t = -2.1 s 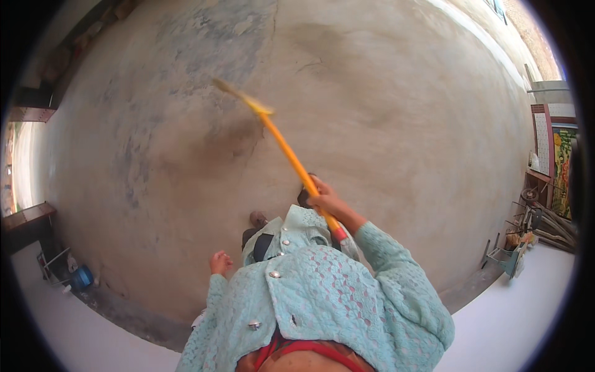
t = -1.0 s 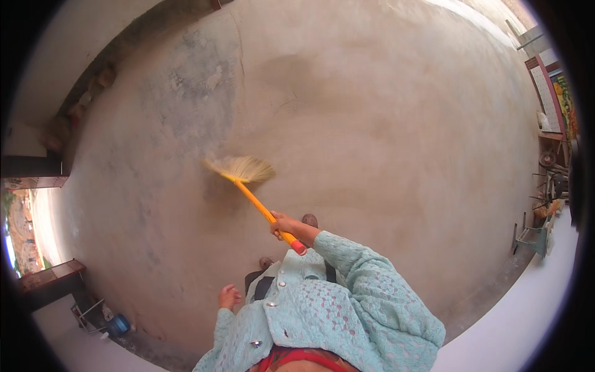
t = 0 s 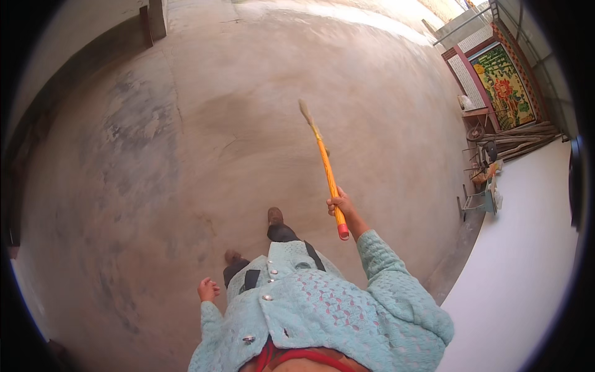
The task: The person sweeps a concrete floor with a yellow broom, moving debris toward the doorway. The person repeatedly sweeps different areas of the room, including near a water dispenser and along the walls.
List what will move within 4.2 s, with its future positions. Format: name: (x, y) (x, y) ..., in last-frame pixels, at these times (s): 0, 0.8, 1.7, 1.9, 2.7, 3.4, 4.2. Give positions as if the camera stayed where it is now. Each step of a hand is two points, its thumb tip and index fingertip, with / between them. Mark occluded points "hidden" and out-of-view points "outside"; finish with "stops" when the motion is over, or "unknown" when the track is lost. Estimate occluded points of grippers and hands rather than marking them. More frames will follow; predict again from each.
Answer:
yellow broom: (324, 158) (218, 194) (165, 194) (185, 168) (206, 219) (161, 237) (238, 163)
left hand: (210, 284)/(210, 280) (230, 276)/(227, 272) (237, 228)/(232, 223) (243, 224)/(237, 215) (230, 255)/(232, 256) (204, 288)/(202, 288) (252, 200)/(252, 202)
right hand: (330, 202)/(331, 188) (236, 219)/(234, 211) (215, 228)/(202, 211) (222, 212)/(213, 194) (290, 194)/(290, 188) (307, 198)/(307, 193) (328, 201)/(326, 198)

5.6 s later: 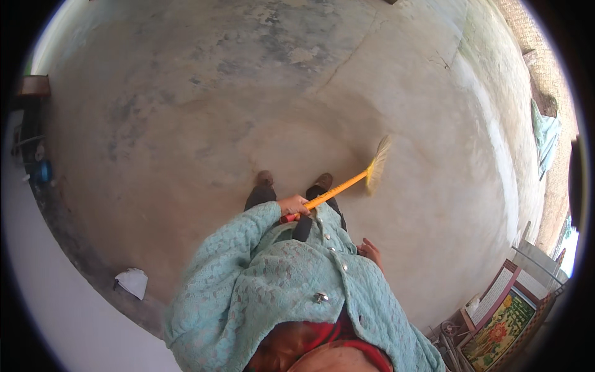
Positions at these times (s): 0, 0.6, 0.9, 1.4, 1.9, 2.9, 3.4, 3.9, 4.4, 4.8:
yellow broom: (350, 183) (255, 149) (220, 134) (331, 150) (270, 126) (387, 155) (309, 115) (259, 84) (378, 135) (356, 127)
left hand: (307, 213)/(312, 210) (239, 206)/(238, 203) (222, 202)/(220, 191) (284, 205)/(288, 197) (259, 173)/(258, 170) (352, 188)/(353, 186) (295, 163)/(293, 162) (246, 155)/(245, 145) (346, 174)/(347, 169) (331, 162)/(330, 161)
right hand: (365, 245)/(365, 239) (360, 215)/(359, 208) (364, 218)/(363, 211) (366, 221)/(364, 214) (367, 226)/(366, 219) (359, 244)/(360, 238) (362, 232)/(362, 226) (361, 229)/(359, 223) (359, 239)/(359, 233) (365, 238)/(363, 233)

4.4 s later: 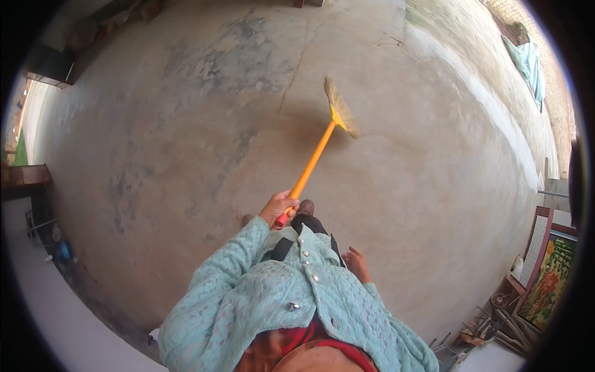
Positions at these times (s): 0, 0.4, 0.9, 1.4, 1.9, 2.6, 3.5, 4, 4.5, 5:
yellow broom: (320, 149) (300, 149) (201, 149) (255, 107) (235, 99) (226, 48) (192, 10) outside outside outside
left hand: (298, 200)/(300, 194) (285, 191)/(286, 190) (220, 198)/(218, 194) (251, 171)/(254, 161) (243, 142)/(241, 140) (229, 92)/(230, 88) (210, 24)/(205, 29) outside/(226, 2) (203, 0)/(203, 6) outside
right hand: (350, 253)/(351, 247) (357, 250)/(357, 245) (366, 182)/(364, 177) (339, 134)/(338, 129) (357, 121)/(355, 122) (309, 26)/(307, 29) (337, 13)/(338, 17) outside (318, 0)/(318, 3) outside

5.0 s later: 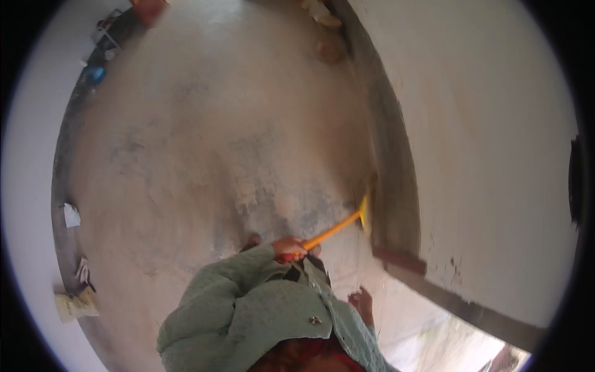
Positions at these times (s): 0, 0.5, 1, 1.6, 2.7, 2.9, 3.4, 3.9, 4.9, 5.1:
yellow broom: (338, 227) (317, 210) (269, 155) (325, 148) (263, 131) (274, 152) (214, 142) (317, 103) (277, 78) (315, 77)
left hand: (305, 253)/(309, 251) (291, 244)/(293, 241) (268, 217)/(266, 209) (306, 167)/(307, 165) (267, 259)/(267, 260) (267, 256)/(264, 257) (269, 276)/(270, 276) (245, 260)/(244, 259) (234, 241)/(235, 240) (228, 241)/(227, 241)
right hand: (358, 294)/(360, 287) (350, 242)/(348, 237) (328, 197)/(327, 194) (313, 172)/(313, 167) (290, 131)/(289, 135) (285, 151)/(285, 151) (234, 135)/(233, 137) (324, 107)/(324, 108) (296, 91)/(294, 89) (323, 88)/(324, 89)

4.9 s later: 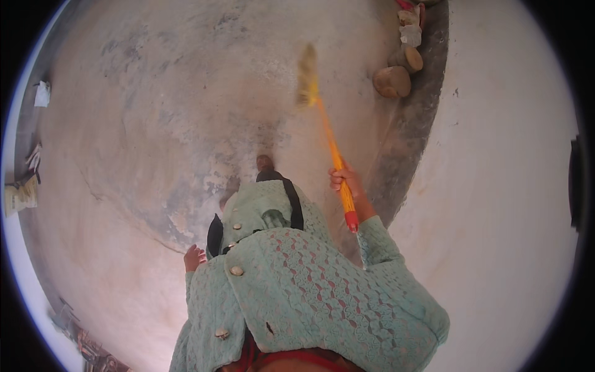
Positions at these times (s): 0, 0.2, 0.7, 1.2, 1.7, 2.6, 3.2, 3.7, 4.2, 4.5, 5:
yellow broom: (329, 133) (364, 145) (318, 135) (218, 123) (198, 191) (172, 153) (169, 205) (144, 159) (140, 224) (146, 177) (157, 88)
left hand: (197, 249)/(196, 243) (192, 252)/(190, 246) (214, 268)/(211, 262) (225, 261)/(221, 257) (228, 267)/(227, 263) (241, 270)/(236, 266) (247, 282)/(246, 279) (229, 270)/(228, 266) (246, 280)/(243, 277) (236, 280)/(236, 277) (224, 273)/(222, 270)
right hand: (338, 172)/(337, 161) (362, 164)/(363, 164) (322, 150)/(322, 152) (247, 135)/(243, 133) (237, 174)/(233, 177) (219, 163)/(204, 151) (184, 189)/(183, 190) (175, 170)/(175, 169) (159, 216)/(161, 217) (163, 166)/(162, 168) (173, 93)/(174, 93)

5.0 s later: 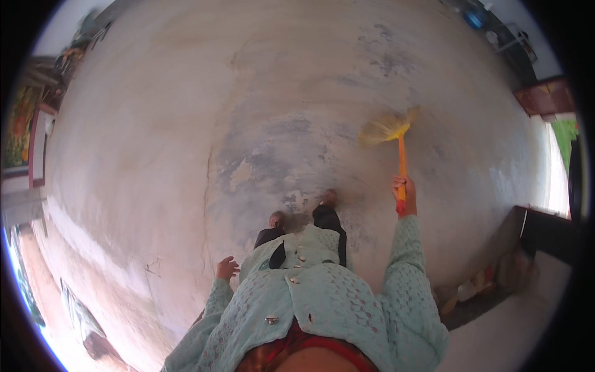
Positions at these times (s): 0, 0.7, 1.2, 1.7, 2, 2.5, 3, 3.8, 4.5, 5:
yellow broom: (402, 156) (368, 180) (400, 139) (263, 128) (294, 113) (385, 102) (285, 76) (398, 85) (295, 91) (392, 89)
left hand: (235, 263)/(234, 257) (234, 238)/(233, 233) (234, 253)/(232, 248) (241, 248)/(240, 243) (229, 215)/(229, 212) (235, 196)/(236, 192) (225, 206)/(226, 202) (233, 184)/(233, 178) (227, 189)/(227, 187) (231, 177)/(232, 174)
right hand: (401, 177)/(401, 177) (377, 212)/(376, 206) (402, 192)/(402, 171) (292, 152)/(286, 148) (315, 128)/(315, 130) (389, 121)/(390, 122) (309, 108)/(306, 102) (394, 99)/(396, 101) (312, 109)/(311, 109) (394, 105)/(392, 105)

